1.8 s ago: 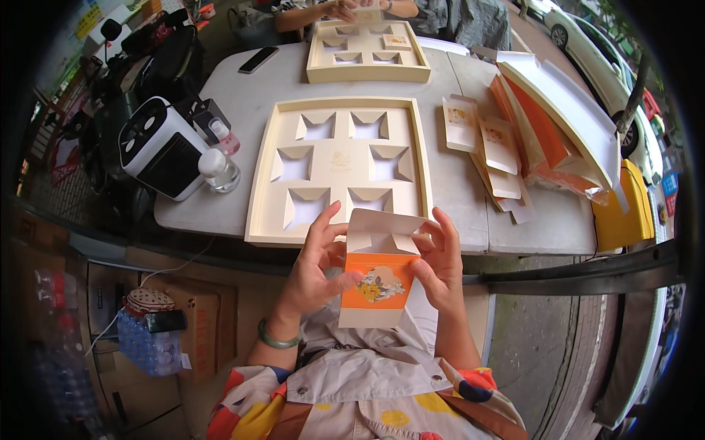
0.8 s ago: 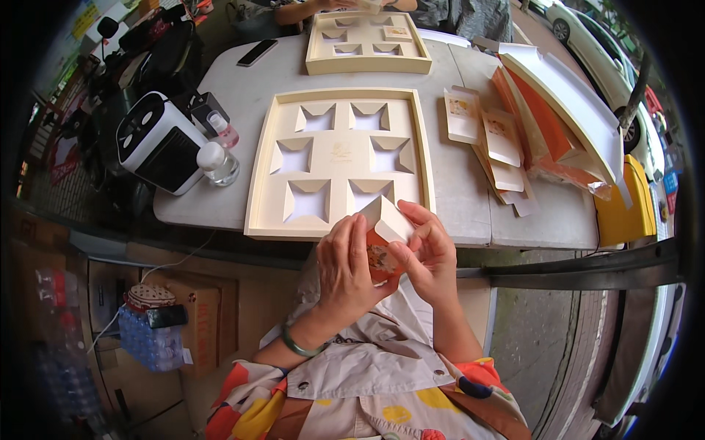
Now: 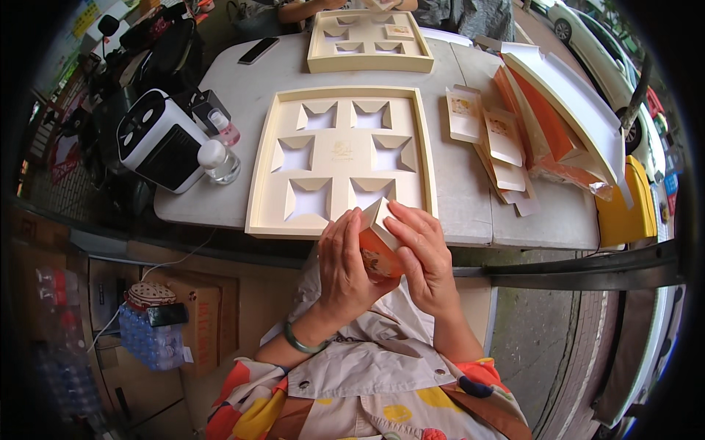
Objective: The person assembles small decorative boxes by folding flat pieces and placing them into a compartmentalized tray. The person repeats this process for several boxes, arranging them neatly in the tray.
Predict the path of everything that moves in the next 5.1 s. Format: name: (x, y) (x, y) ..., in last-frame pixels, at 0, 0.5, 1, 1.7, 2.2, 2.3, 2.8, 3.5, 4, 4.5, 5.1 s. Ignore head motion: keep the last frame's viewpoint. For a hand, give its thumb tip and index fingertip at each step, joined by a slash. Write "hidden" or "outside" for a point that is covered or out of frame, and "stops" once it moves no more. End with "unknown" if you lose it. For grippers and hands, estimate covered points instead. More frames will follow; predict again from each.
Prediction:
small cream and orange floral box: (381, 242) (387, 242) (383, 240) (386, 258) (386, 245) (389, 240) (389, 261) (381, 262) (380, 267) (377, 264) (385, 234)
left hand: (392, 264)/(358, 215) (396, 263)/(370, 214) (404, 262)/(363, 209) (328, 263)/(343, 194) (374, 256)/(354, 201) (373, 255)/(349, 203) (379, 291)/(363, 240) (364, 266)/(351, 216) (362, 273)/(358, 233) (375, 268)/(368, 236) (399, 266)/(361, 209)
right hand: (399, 246)/(386, 221) (408, 246)/(401, 222) (392, 255)/(390, 223) (414, 274)/(420, 235) (403, 246)/(417, 208) (403, 243)/(423, 203) (402, 269)/(413, 241) (412, 255)/(424, 209) (404, 278)/(406, 251) (388, 273)/(398, 254) (399, 236)/(401, 217)

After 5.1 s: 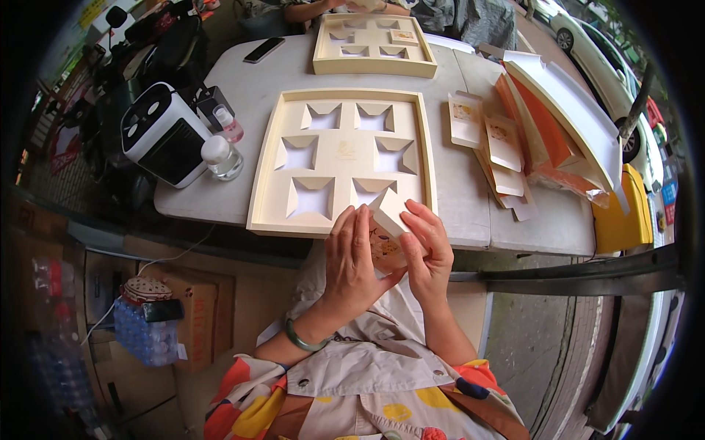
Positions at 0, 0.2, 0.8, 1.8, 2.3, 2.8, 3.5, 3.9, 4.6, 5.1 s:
small cream and orange floral box: (387, 233) (387, 234) (387, 239) (370, 232) (392, 245) (388, 236) (314, 160) (311, 104) (320, 107) (319, 109)
left hand: (399, 265)/(365, 207) (399, 263)/(363, 206) (392, 268)/(370, 211) (395, 261)/(352, 205) (390, 281)/(374, 198) (369, 276)/(362, 204) (309, 182)/(292, 143) (322, 119)/(292, 100) (333, 123)/(306, 100) (335, 131)/(306, 103)
right hand: (400, 236)/(403, 216) (388, 241)/(397, 224) (394, 242)/(399, 228) (375, 257)/(376, 225) (428, 239)/(408, 205) (381, 278)/(420, 203) (387, 256)/(398, 229) (407, 221)/(417, 205) (415, 209)/(415, 192) unknown

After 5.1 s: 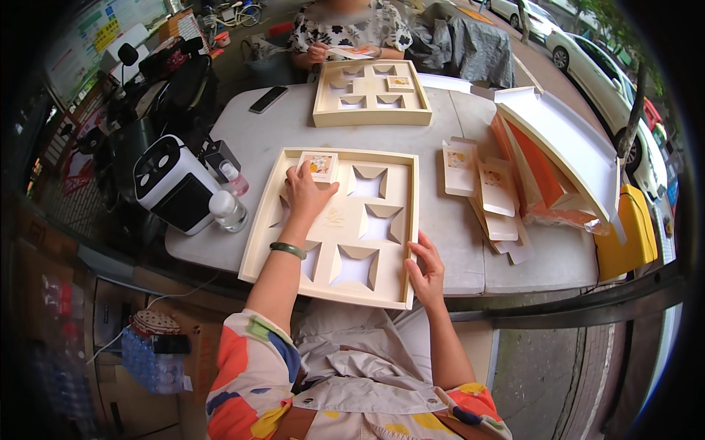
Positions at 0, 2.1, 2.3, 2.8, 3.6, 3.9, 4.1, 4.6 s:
small cream and orange floral box: (497, 185) (497, 185) (497, 185) (497, 185) (499, 190) (457, 202) (366, 242) (345, 259)
left hand: (334, 186)/(306, 159) (336, 178)/(328, 158) (334, 179)/(328, 159) (339, 208)/(330, 176) (341, 298)/(342, 280) (358, 295)/(356, 270) (341, 253)/(348, 239) (321, 267)/(325, 255)

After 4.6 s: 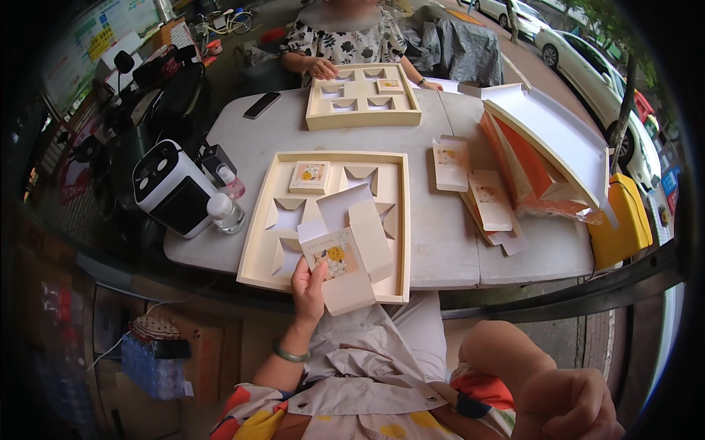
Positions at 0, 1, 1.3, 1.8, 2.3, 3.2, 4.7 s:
small cream and orange floral box: (345, 253) (356, 249) (357, 248) (371, 263) stops
left hand: (322, 262)/(325, 250) (335, 258)/(339, 250) (335, 257)/(338, 246) (347, 262)/(354, 252) (352, 259)/(359, 254) (356, 263)/(355, 246) (357, 261)/(353, 244)

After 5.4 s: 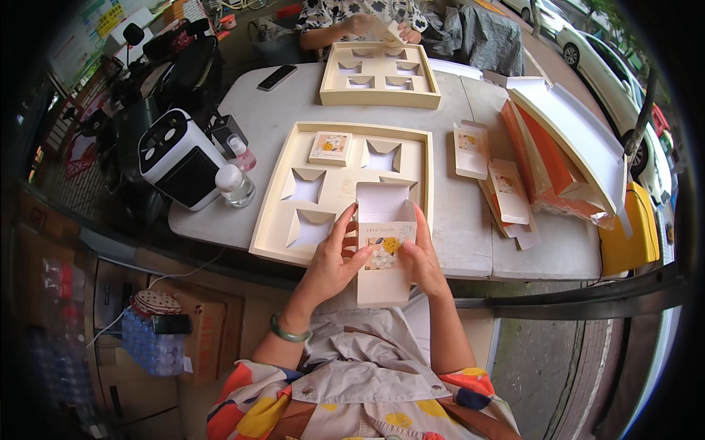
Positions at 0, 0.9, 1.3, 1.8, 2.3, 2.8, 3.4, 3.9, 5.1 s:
small cream and orange floral box: (384, 247) (384, 266) (378, 266) (375, 269) (373, 275) (378, 269) (381, 270) (383, 270) (376, 270)
left hand: (371, 249)/(353, 205) (373, 261)/(366, 239) (362, 245)/(355, 215) (365, 248)/(356, 226) (367, 247)/(369, 237) (381, 263)/(367, 220) (377, 263)/(361, 217) (385, 267)/(363, 220) (374, 253)/(360, 217)
right hand: (402, 241)/(411, 205) (399, 254)/(397, 240) (407, 240)/(406, 216) (402, 246)/(403, 237) (397, 249)/(390, 241) (402, 238)/(391, 228) (405, 238)/(392, 227) (406, 240)/(394, 230) (394, 256)/(386, 231)

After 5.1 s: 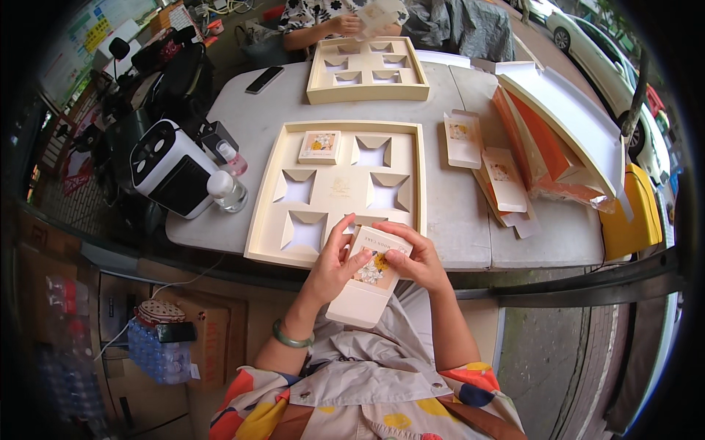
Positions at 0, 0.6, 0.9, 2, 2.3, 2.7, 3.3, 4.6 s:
small cream and orange floral box: (370, 268) (370, 269) (368, 267) (372, 246) (372, 255) (371, 253) (370, 252) (369, 259)
left hand: (368, 251)/(352, 216) (364, 251)/(355, 221) (352, 240)/(357, 220) (360, 248)/(350, 214) (360, 251)/(350, 241) (359, 250)/(354, 231) (350, 246)/(348, 209) (351, 237)/(357, 228)
right hand: (387, 253)/(379, 228) (384, 250)/(373, 230) (390, 245)/(380, 221) (380, 258)/(391, 215) (378, 259)/(391, 241) (378, 260)/(388, 227) (390, 247)/(397, 205) (389, 241)/(385, 231)

